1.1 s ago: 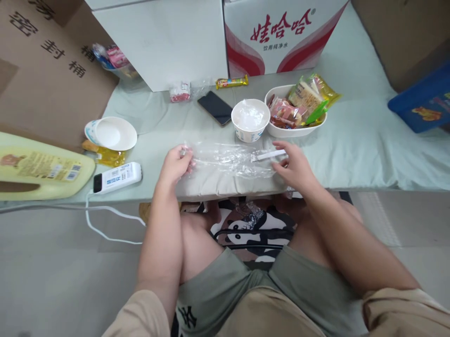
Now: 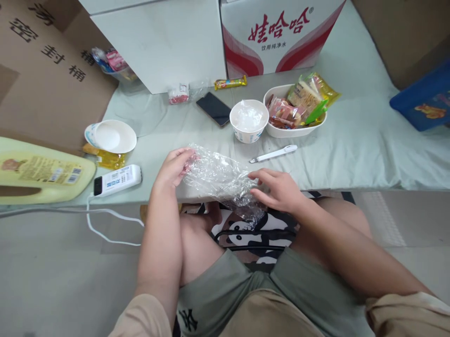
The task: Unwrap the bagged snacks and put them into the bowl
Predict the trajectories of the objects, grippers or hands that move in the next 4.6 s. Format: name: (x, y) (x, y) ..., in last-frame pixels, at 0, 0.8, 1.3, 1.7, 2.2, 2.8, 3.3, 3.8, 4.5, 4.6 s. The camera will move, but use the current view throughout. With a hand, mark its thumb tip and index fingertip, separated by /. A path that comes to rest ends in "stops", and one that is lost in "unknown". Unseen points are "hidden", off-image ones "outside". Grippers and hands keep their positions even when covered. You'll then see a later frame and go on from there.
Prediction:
clear plastic wrap sheet: (221, 178) (216, 174) (226, 188) (230, 187) (242, 177) (232, 169) (240, 169) (232, 173) (241, 168) (241, 162)
left hand: (197, 152)/(194, 153) (188, 147)/(185, 147) (208, 153)/(203, 153) (216, 150)/(216, 147) (243, 161)/(238, 148) (226, 157)/(225, 154) (215, 154)/(220, 156) (221, 151)/(218, 158) (232, 160)/(226, 158) (230, 157)/(224, 156)
right hand: (250, 192)/(244, 179) (252, 203)/(236, 200) (250, 175)/(244, 160) (239, 192)/(238, 187) (244, 166)/(251, 159) (250, 165)/(244, 155) (264, 158)/(256, 157) (249, 176)/(241, 172) (252, 162)/(252, 157) (251, 164)/(250, 159)

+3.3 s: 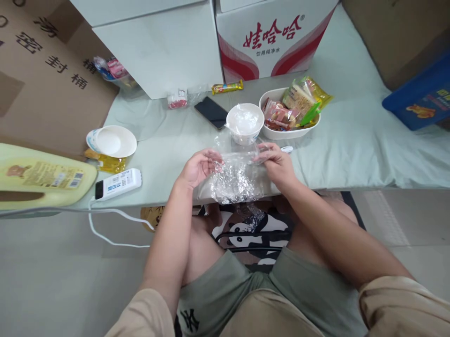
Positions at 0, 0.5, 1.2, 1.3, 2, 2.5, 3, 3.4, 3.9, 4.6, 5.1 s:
clear plastic wrap sheet: (237, 170) (229, 175) (238, 169) (237, 164) (237, 169) (234, 162) (247, 154) (251, 155) (257, 152) (252, 118) hidden
left hand: (213, 156)/(217, 158) (218, 154)/(216, 161) (228, 162)/(223, 161) (227, 160)/(221, 158) (212, 153)/(219, 163) (222, 162)/(214, 145) (247, 168)/(234, 141) (253, 153)/(246, 150) (263, 157)/(248, 148) (243, 125)/(246, 116) (251, 140)/(250, 135)
right hand: (260, 159)/(252, 159) (246, 177)/(238, 174) (248, 163)/(248, 158) (247, 166)/(246, 161) (269, 145)/(254, 160) (249, 164)/(257, 164) (253, 164)/(261, 166) (259, 152)/(262, 150) (262, 154)/(265, 154) stops

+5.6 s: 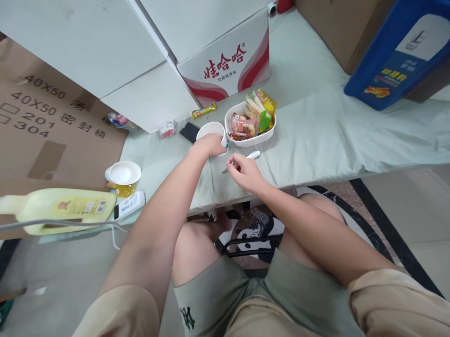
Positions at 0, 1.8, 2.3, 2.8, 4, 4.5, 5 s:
clear plastic wrap sheet: (170, 128) (168, 151) (178, 163) (182, 163) (195, 171) (199, 169) (192, 166)
red snack packet: (167, 131) (170, 156) (179, 166) (184, 165) (198, 173) (202, 171) (195, 168)
white utility knife: (253, 155) (253, 155) (253, 155) (253, 155) (230, 169) (205, 172) (202, 172)
left hand: (224, 152)/(222, 146) (162, 145)/(162, 146) (177, 152)/(176, 155) (169, 146)/(173, 149) (188, 169)/(187, 167) (198, 170)/(190, 171) (183, 168)/(180, 170)
right hand: (230, 167)/(228, 168) (203, 205)/(201, 207) (200, 201)/(198, 203) (203, 193)/(200, 190) (240, 166)/(231, 159) (220, 175)/(222, 182) (222, 174)/(221, 175)

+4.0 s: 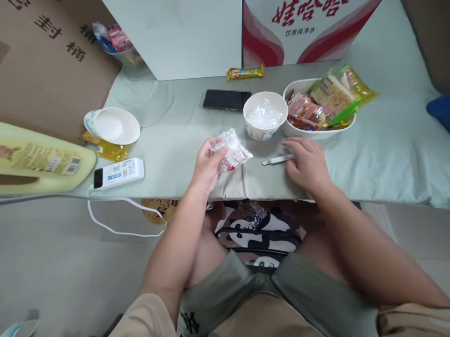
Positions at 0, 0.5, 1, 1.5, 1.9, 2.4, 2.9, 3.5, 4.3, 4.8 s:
clear plastic wrap sheet: (231, 150) (238, 149) (233, 142) (261, 163) (262, 166) (261, 165) (267, 159) (247, 171) (235, 171) (236, 171)
red snack packet: (233, 154) (239, 152) (235, 146) (258, 161) (252, 164) (254, 164) (257, 165) (264, 172) (273, 170) (283, 167)
white utility knife: (278, 159) (262, 156) (260, 155) (298, 158) stops
left hand: (230, 145)/(222, 141) (240, 149)/(226, 148) (230, 143)/(213, 142) (251, 153)/(241, 142) (232, 155)/(234, 156) (236, 162)/(237, 158) (243, 166)/(243, 170) (227, 142)/(220, 151) (203, 142)/(203, 145) (199, 141)/(199, 144)
right hand: (289, 158)/(278, 146) (270, 164)/(265, 173) (272, 163)/(261, 163) (281, 173)/(273, 145) (291, 170)/(279, 170) (277, 178)/(271, 167) (286, 167)/(282, 170) (266, 183)/(251, 172) (269, 182)/(264, 164) (272, 178)/(271, 158)

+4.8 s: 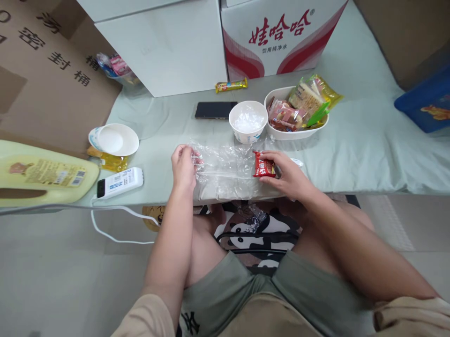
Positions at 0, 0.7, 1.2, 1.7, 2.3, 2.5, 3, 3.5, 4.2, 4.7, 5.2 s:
clear plastic wrap sheet: (226, 173) (228, 180) (232, 183) (233, 183) (232, 193) (236, 193) (244, 188) (244, 181) (248, 176) (256, 171) (253, 175)
red snack packet: (265, 166) (340, 123) (303, 92) (297, 93) stops
left hand: (191, 148)/(191, 151) (197, 150)/(196, 153) (202, 148)/(199, 153) (206, 148)/(204, 155) (214, 149)/(212, 160) (215, 145)/(215, 157) (217, 144)/(218, 156) (211, 150)/(209, 139) (221, 167)/(213, 134) (219, 163)/(219, 153) (211, 173)/(204, 166)
right hand: (258, 177)/(256, 159) (330, 119)/(346, 107) (297, 93)/(313, 92) (289, 95)/(307, 85) (248, 181)/(239, 175) (251, 185)/(245, 167) (260, 161)/(260, 166) (281, 152)/(282, 149) (298, 157)/(319, 124) (294, 165)/(292, 150) (304, 155)/(307, 160)

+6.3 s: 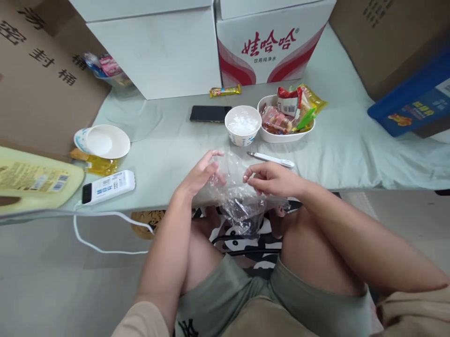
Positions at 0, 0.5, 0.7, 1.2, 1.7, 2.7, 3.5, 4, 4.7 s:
clear plastic wrap sheet: (238, 192) (238, 180) (239, 180) (239, 173) (245, 169) (244, 173) (244, 183) (246, 175) (244, 166)
left hand: (224, 163)/(223, 157) (205, 147)/(202, 145) (210, 147)/(206, 145) (202, 146)/(203, 138) (235, 172)/(215, 140) (230, 178)/(229, 178) (232, 178)/(226, 166) (232, 171)/(232, 159) (234, 166)/(228, 163)
right hand: (246, 185)/(244, 185) (252, 175)/(240, 169) (252, 175)/(240, 168) (250, 173)/(240, 165) (254, 153)/(254, 139) (249, 181)/(244, 161) (255, 169)/(261, 169) (250, 169)/(255, 169) (251, 162)/(256, 161)

